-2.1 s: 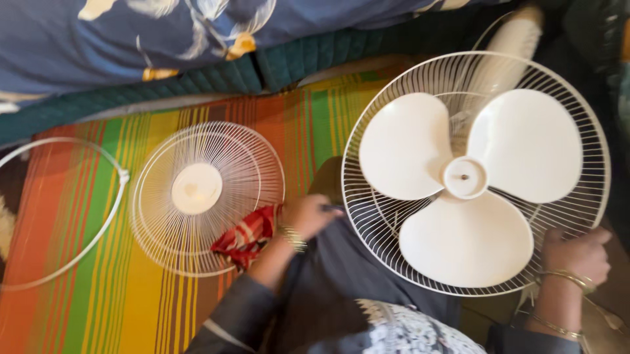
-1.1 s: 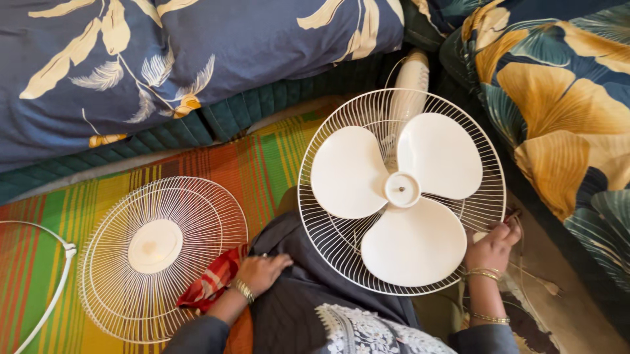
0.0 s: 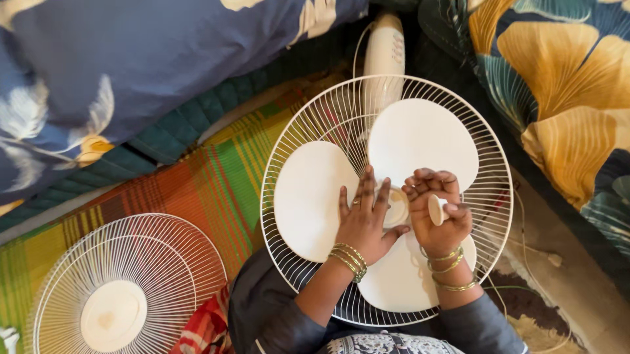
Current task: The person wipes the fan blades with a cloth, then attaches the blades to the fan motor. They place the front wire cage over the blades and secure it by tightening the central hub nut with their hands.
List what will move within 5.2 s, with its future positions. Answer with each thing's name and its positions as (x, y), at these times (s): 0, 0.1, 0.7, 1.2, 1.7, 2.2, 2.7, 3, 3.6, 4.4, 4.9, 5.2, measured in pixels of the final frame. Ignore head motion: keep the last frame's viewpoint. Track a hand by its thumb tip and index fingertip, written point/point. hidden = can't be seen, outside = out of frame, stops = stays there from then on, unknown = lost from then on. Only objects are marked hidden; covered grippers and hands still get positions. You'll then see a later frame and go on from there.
white plastic hub nut: (437, 209) (420, 211) (390, 215) (391, 215) (393, 206) stops
left hand: (407, 229)/(385, 180) (405, 225)/(392, 186) (390, 214)/(380, 213) (383, 209)/(380, 207) (377, 208)/(379, 198) stops
right hand: (451, 206)/(437, 176) (449, 200)/(437, 172) (400, 218)/(400, 202) (378, 228)/(392, 195) (392, 216)/(399, 190) (391, 219)/(402, 206) (389, 217)/(395, 201) (391, 217)/(401, 200) (398, 213)/(405, 198) (395, 213)/(403, 199) (398, 215)/(408, 199) (402, 215)/(411, 204)

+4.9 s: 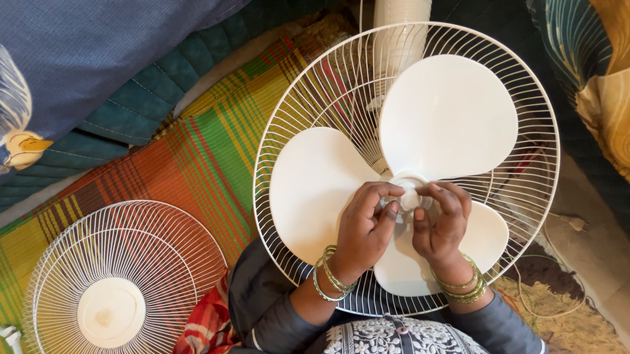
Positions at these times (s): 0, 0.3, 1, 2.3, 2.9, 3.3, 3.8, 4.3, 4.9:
left hand: (396, 204)/(399, 191) (397, 204)/(399, 192) (407, 223)/(391, 198) (400, 224)/(388, 200) (381, 228)/(384, 203) (379, 227)/(386, 201) (379, 223)/(385, 206) stops
right hand: (418, 207)/(433, 189) (423, 205)/(436, 193) (424, 206)/(434, 189) (422, 207)/(419, 202) (427, 209)/(423, 199) stops

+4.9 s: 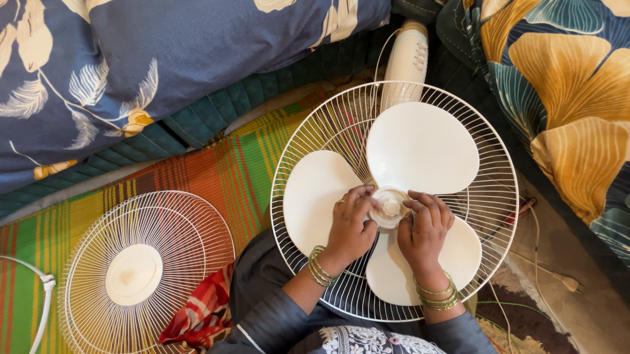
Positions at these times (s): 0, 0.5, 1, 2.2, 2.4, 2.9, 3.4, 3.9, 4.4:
right hand: (410, 214)/(406, 203) (410, 215)/(403, 206) (410, 216)/(402, 207) (394, 219)/(402, 201) (392, 216)/(401, 198) (392, 217)/(398, 201) (395, 217)/(396, 199) (388, 216)/(402, 202) (391, 220)/(398, 212)

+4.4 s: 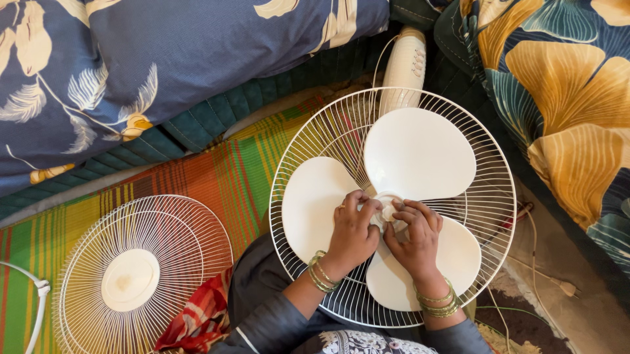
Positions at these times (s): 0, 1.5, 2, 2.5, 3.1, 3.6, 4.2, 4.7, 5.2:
white plastic hub nut: (389, 211) (389, 211) (401, 196) (413, 194) (393, 203) (386, 209) (383, 210) (375, 212) (375, 211)
red patterned cloth: (197, 317) (197, 317) (173, 332) (217, 300) (209, 259) (294, 224) (294, 215) (284, 219) (271, 217)
white fan with three blades and rear cage: (389, 209) (389, 209) (389, 209) (389, 209) (389, 209) (389, 209) (383, 208) (375, 211) (374, 211)
left hand: (372, 227)/(379, 207) (378, 231)/(388, 203) (206, 254)/(197, 239) (214, 277)/(201, 279) (195, 258)/(201, 257) (265, 192)/(272, 195) (361, 187)/(356, 184) (351, 199)/(353, 192) (335, 180)/(329, 178)
right hand: (390, 222)/(397, 215) (391, 220)/(400, 210) (403, 212)/(410, 207) (411, 209)/(420, 199) (390, 212)/(404, 203) (387, 219)/(394, 211) (388, 221)/(392, 215) (378, 220)/(382, 215) (381, 221)/(383, 212)

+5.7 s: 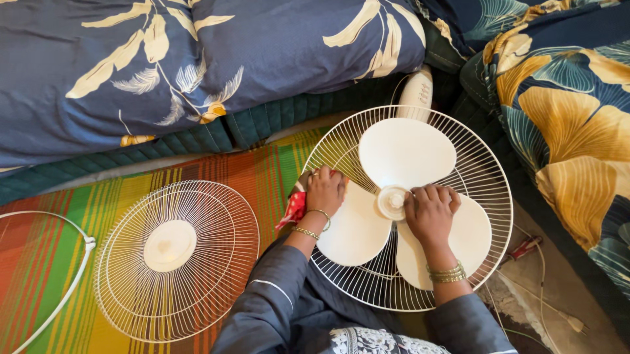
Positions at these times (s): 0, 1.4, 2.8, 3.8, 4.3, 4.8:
red patterned cloth: (298, 202) (317, 203) (341, 231) (338, 230) (333, 234) (332, 228)
white fan with three blades and rear cage: (396, 204) (424, 210) (422, 207) (420, 213) (417, 211) (413, 209)
left hand: (343, 182)/(339, 180) (366, 171)/(359, 168) (392, 210)/(391, 192) (392, 217)/(389, 198) (390, 215)/(387, 195) (387, 211)/(384, 190)
right hand: (409, 194)/(415, 191) (441, 203)/(445, 214) (438, 201)/(443, 211) (437, 207)/(442, 220) (434, 204)/(440, 216) (430, 203)/(435, 216)

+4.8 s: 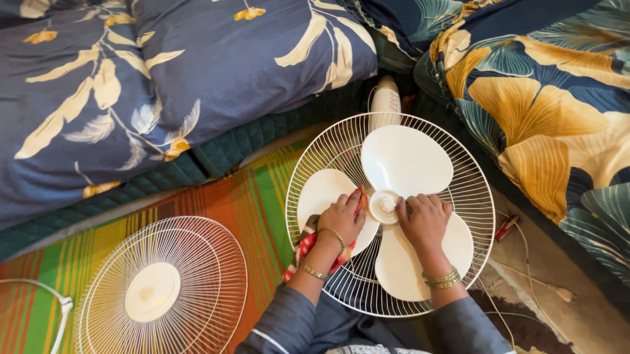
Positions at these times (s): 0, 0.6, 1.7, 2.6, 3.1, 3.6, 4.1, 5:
red patterned cloth: (311, 239) (308, 237) (308, 240) (353, 196) (384, 186) (388, 184) (387, 185) (389, 172)
white fan with three blades and rear cage: (386, 206) (383, 207) (373, 210) (383, 213) (384, 220) (387, 223) stops
left hand: (362, 213)/(356, 193) (359, 212)/(353, 193) (343, 205)/(333, 186) (389, 164)/(402, 148) (407, 155)/(415, 141) (399, 153)/(389, 131) (396, 151)/(388, 131) (400, 129)/(394, 127)
right hand: (400, 199)/(408, 210) (397, 198)/(405, 208) (386, 205)/(397, 214) (393, 202)/(404, 208) (394, 209)/(405, 214) (395, 211)/(406, 215) (400, 211)/(412, 216) (399, 215)/(412, 219)

